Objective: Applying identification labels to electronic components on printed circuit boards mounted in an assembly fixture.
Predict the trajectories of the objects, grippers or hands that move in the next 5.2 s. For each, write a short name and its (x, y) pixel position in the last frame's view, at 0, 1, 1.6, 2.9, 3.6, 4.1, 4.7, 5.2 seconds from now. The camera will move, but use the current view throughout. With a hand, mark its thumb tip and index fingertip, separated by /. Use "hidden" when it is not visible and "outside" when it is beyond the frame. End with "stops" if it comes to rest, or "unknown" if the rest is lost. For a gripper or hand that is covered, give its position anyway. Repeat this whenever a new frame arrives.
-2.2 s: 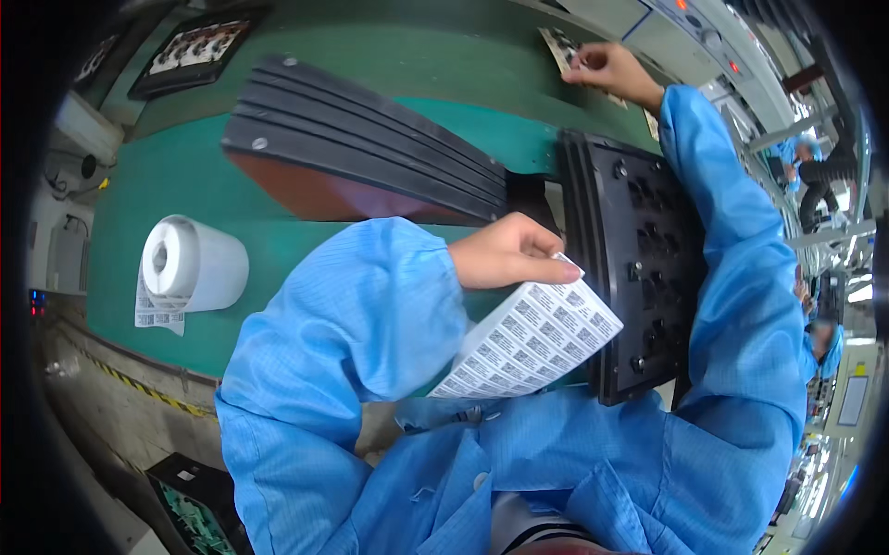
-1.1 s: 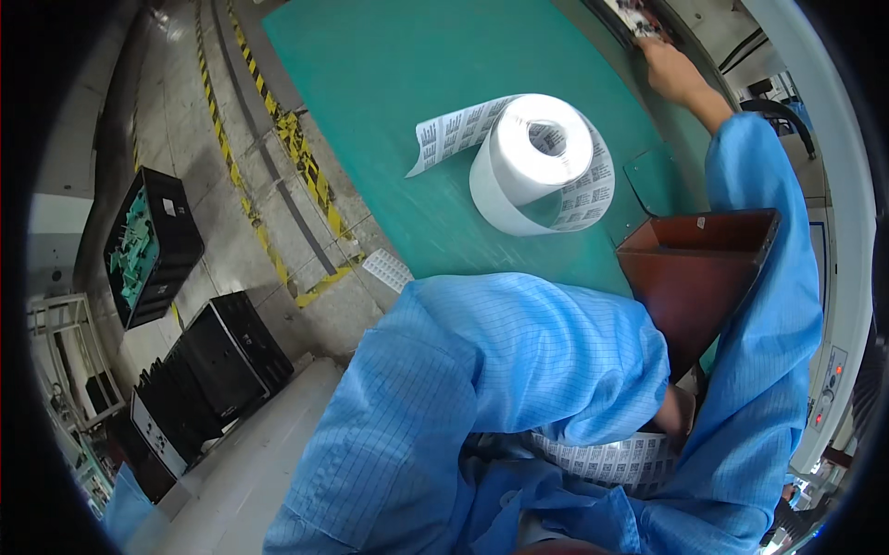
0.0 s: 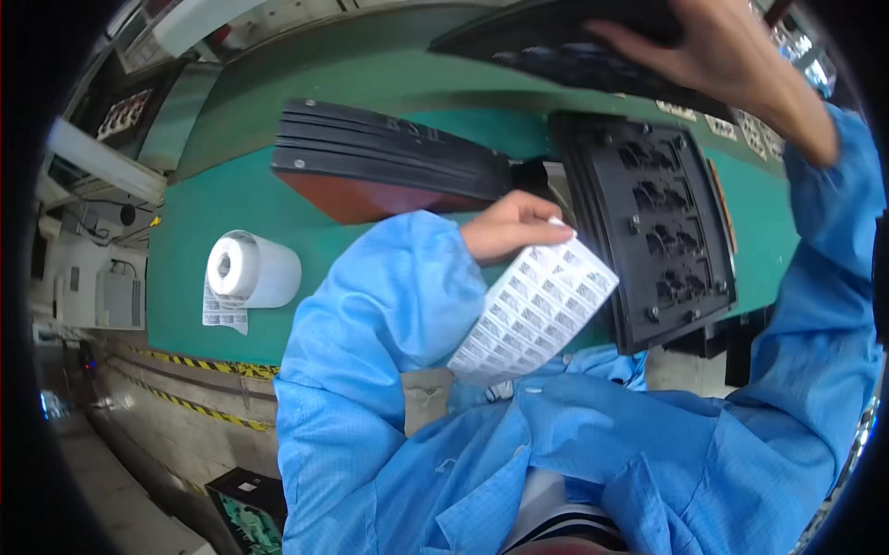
white QR label sheet: (535, 308) (628, 283) (624, 286) (623, 297) (514, 295) (519, 293) (522, 295) (527, 292)
black fixture tray: (583, 49) (650, 234) stops
small QR code label: hidden (618, 186) (652, 182) (709, 88) (659, 191) (660, 155) (661, 126) (644, 130)
small QR code label: hidden hidden hidden (679, 133) (669, 187) (670, 170) (665, 175) (661, 179)
small QR code label: hidden hidden hidden (646, 179) (664, 235) (669, 220) stops
small QR code label: hidden hidden hidden (668, 228) (677, 271) stops
left hand: (569, 233)/(561, 247) (641, 210)/(616, 215) (629, 225)/(605, 231) (635, 247)/(607, 252) (524, 210)/(512, 251) (531, 215)/(510, 255) stops
right hand: (627, 51)/(637, 17) (742, 248)/(684, 203) (682, 247)/(675, 193) (698, 223)/(712, 120) (687, 263)/(684, 213) (688, 232)/(673, 170) (678, 176)/(668, 125) (668, 179)/(662, 135)

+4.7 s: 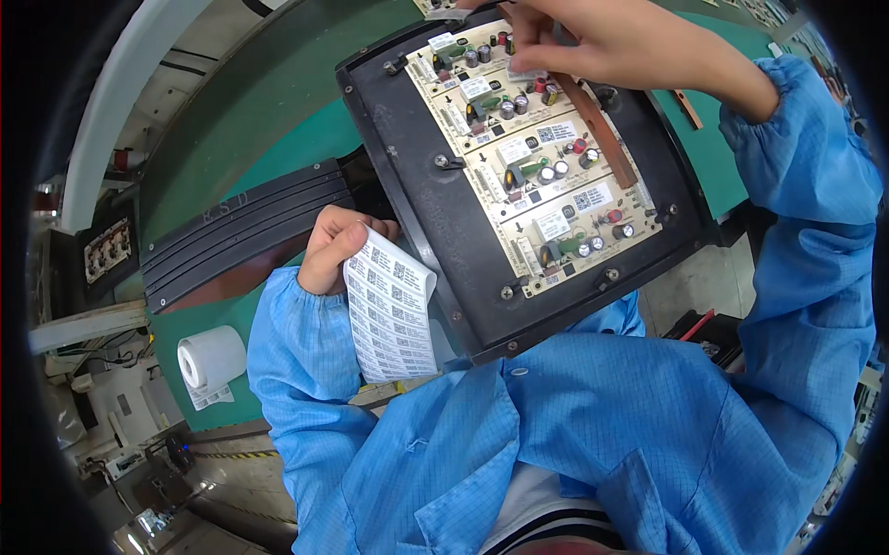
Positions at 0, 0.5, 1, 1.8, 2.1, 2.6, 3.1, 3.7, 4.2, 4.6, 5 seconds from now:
brown clamp strip: (590, 118) (590, 118) (590, 118) (571, 99) (572, 106) hidden hidden hidden hidden hidden hidden
small QR code label: (447, 14) (441, 32) (474, 28) (483, 35) (483, 35) (483, 35) (483, 35) (483, 35) (483, 35) (483, 35) hidden
left hand: (356, 225)/(371, 268) (356, 228)/(367, 273) (360, 227)/(380, 270) (369, 230)/(388, 263) (366, 229)/(391, 257) (368, 231)/(396, 254) (368, 226)/(394, 255) (368, 227)/(371, 264) (364, 227)/(368, 267) (362, 224)/(370, 264) (374, 228)/(399, 239)
right hand: (515, 65)/(467, 3) (517, 74)/(476, 20) (476, 19)/(511, 12) (533, 24)/(550, 12) (540, 23)/(540, 12) outside (439, 88)/(412, 48) (534, 189)/(473, 115) (640, 109)/(630, 60) (662, 240)/(617, 136) (590, 304)/(550, 283)

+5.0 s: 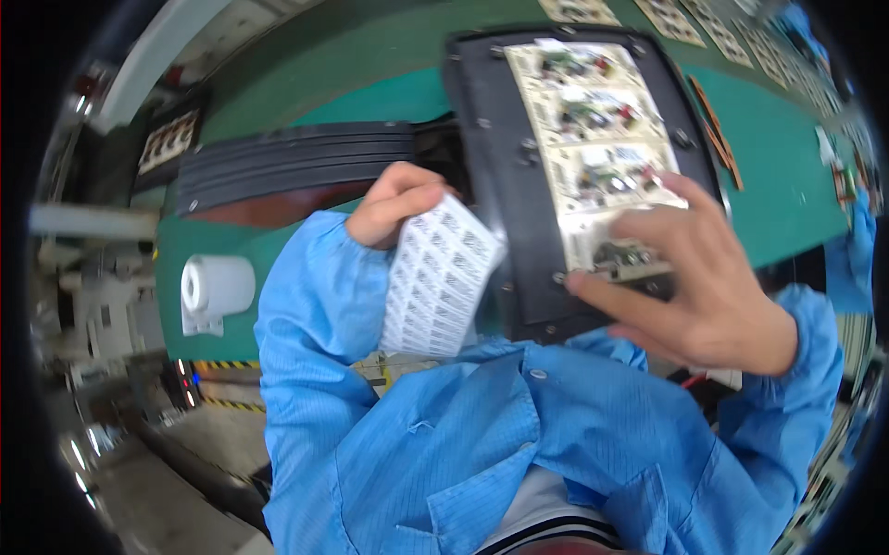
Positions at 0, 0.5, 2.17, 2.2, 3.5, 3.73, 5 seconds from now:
white QR label sheet: (438, 277) (465, 275) (550, 278) (549, 276) (387, 271) (392, 239) (448, 276)
cream circuit board panel: (600, 153) (616, 136) (497, 1) stops
black fixture tray: (169, 142) (169, 142) (256, 128) (255, 128) (582, 180) stops
cream circuit board panel: (168, 140) (168, 140) (255, 112) (255, 109) (602, 166) stops
small QR code label: hidden hidden hidden hidden (482, 224) (498, 154) outside
left hand: (433, 196)/(453, 215) (472, 184)/(491, 201) (559, 171)/(568, 198) (557, 170)/(568, 198) (246, 221)/(280, 215) (341, 181)/(319, 190) (428, 216)/(434, 198)
right hand: (626, 319)/(601, 286) (639, 305)/(661, 217) (287, 108)/(279, 108) (297, 97)/(290, 101) (491, 325)/(539, 245) (494, 226)/(537, 205) (460, 177)/outside

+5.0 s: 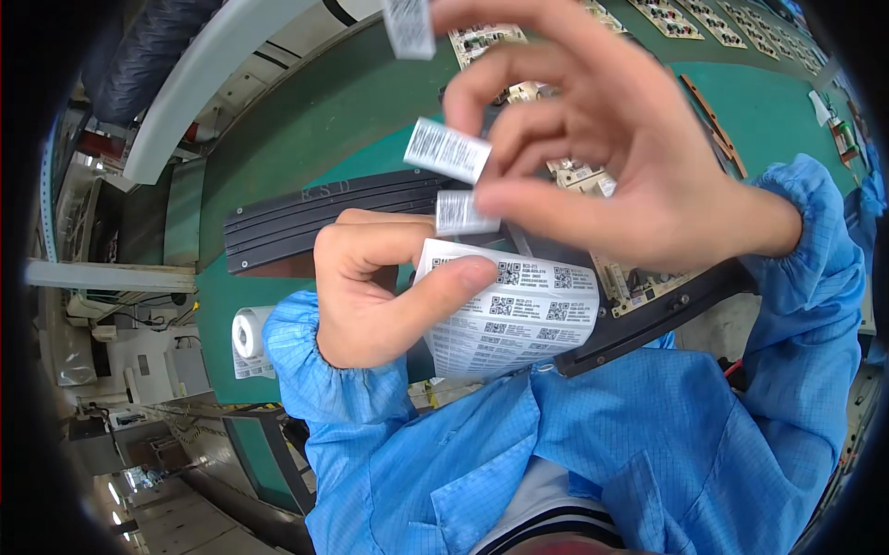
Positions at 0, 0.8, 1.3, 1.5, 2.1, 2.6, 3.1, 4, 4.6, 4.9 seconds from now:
white QR label sheet: (503, 308) (469, 316) (461, 316) (461, 315) (465, 317) stops
small QR code label: (408, 28) (590, 153) (590, 117) (590, 101) (576, 86) (568, 78) stops
small QR code label: hidden (600, 139) (611, 124) (616, 117) (617, 80) (603, 119) stops
small QR code label: (447, 150) (630, 194) (634, 172) (636, 161) (636, 172) stops
small QR code label: (467, 212) (662, 231) stops
left hand: (482, 266)/(483, 250) (468, 248)/(470, 272) (446, 232)/(461, 262) (445, 232)/(462, 261) (452, 238)/(469, 265) (451, 237)/(472, 262) (451, 239)/(470, 268) stops
right hand: (504, 236)/(449, 61) (673, 203)/(611, 156) (672, 228)/(634, 143) (638, 194)/(582, 93) (624, 143)/(577, 49) (598, 112)/(574, 67) (608, 111)/(595, 32) (596, 83)/(613, 43) (622, 47)/(611, 39) (588, 71)/(593, 65)

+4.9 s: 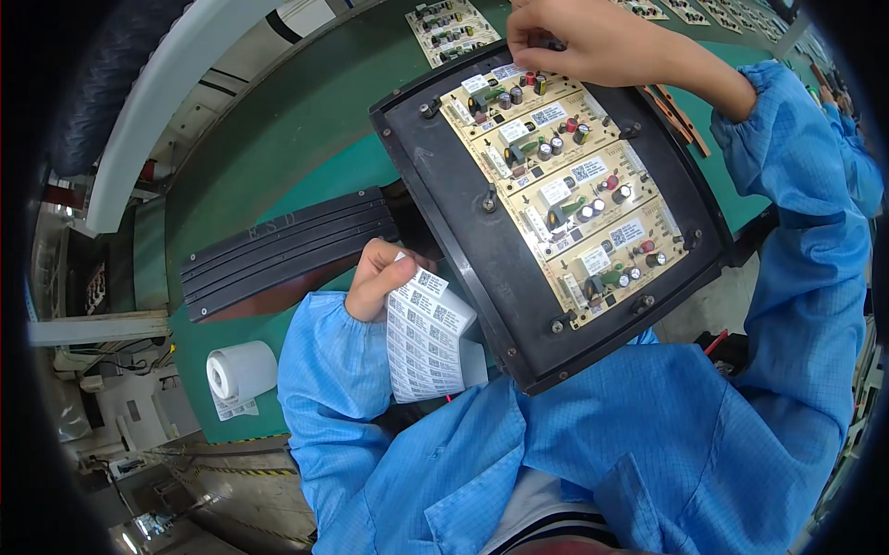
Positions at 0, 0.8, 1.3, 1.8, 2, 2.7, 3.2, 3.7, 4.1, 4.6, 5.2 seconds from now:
white QR label sheet: (431, 337) (431, 335) (433, 335) (433, 336) (430, 337) (416, 421) (491, 321) (489, 311) (463, 454) (569, 380) (487, 417)
left hand: (403, 264)/(424, 290) (406, 268)/(429, 285) (411, 267)/(429, 288) (406, 268)/(428, 289) (403, 264)/(424, 290) (337, 427)/(360, 409) (470, 270)/(449, 253) (471, 271)/(441, 244) (436, 486)/(399, 430) (547, 394)/(529, 377) (473, 458)/(463, 452)
right hand: (528, 65)/(534, 58) (512, 51)/(522, 49) (508, 67)/(534, 54) (509, 64)/(542, 21) (513, 80)/(533, 26) (487, 50)/(477, 37) (550, 60)/(533, 10) (634, 118)/(586, 43) (626, 117)/(598, 51) (689, 223)/(658, 129) (615, 320)/(597, 266)

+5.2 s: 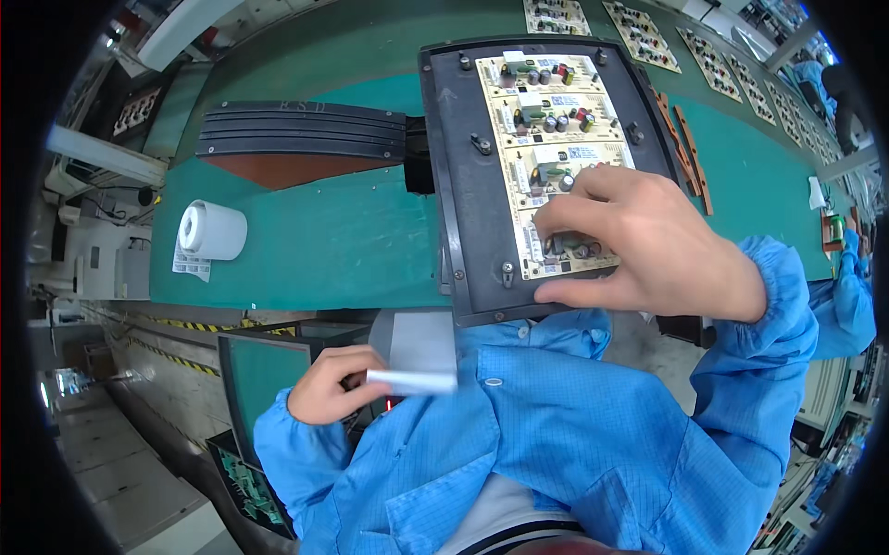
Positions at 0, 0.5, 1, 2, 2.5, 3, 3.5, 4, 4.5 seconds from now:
white QR label sheet: (418, 358) hidden hidden hidden hidden (365, 309) stops
black fixture tray: (549, 173) (549, 173) (549, 173) (398, 273) (226, 413) (220, 401) (208, 400) (218, 386) (203, 370)
cream circuit board panel: (558, 155) (381, 6) (433, 30) (382, 23) (382, 23) (382, 23) hidden hidden hidden
stack of black fixture trays: hidden (412, 239) (412, 239) (304, 372) (277, 424) (257, 405) (234, 402) (243, 376) (231, 352)
bunch of brown clamp strips: (683, 146) (683, 146) (683, 146) (683, 146) (683, 146) (683, 146) (645, 101) (477, 32) (139, 350)
left hand: (390, 391)/(383, 383) (397, 324)/(389, 315) (404, 365)/(414, 355) (219, 301)/(267, 263) (204, 457)/(201, 448) (217, 414)/(217, 420) (201, 404)/(204, 414) (221, 434)/(228, 446) (223, 436)/(224, 440)
right hand: (570, 287)/(570, 231) (426, 40)/(464, 7) (417, 52)/(427, 43) (617, 332)/(596, 299) (221, 392)/(226, 351) (393, 141)/(397, 106) (616, 83)/(650, 79) (531, 34)/(507, 3) (165, 314)/(173, 296)

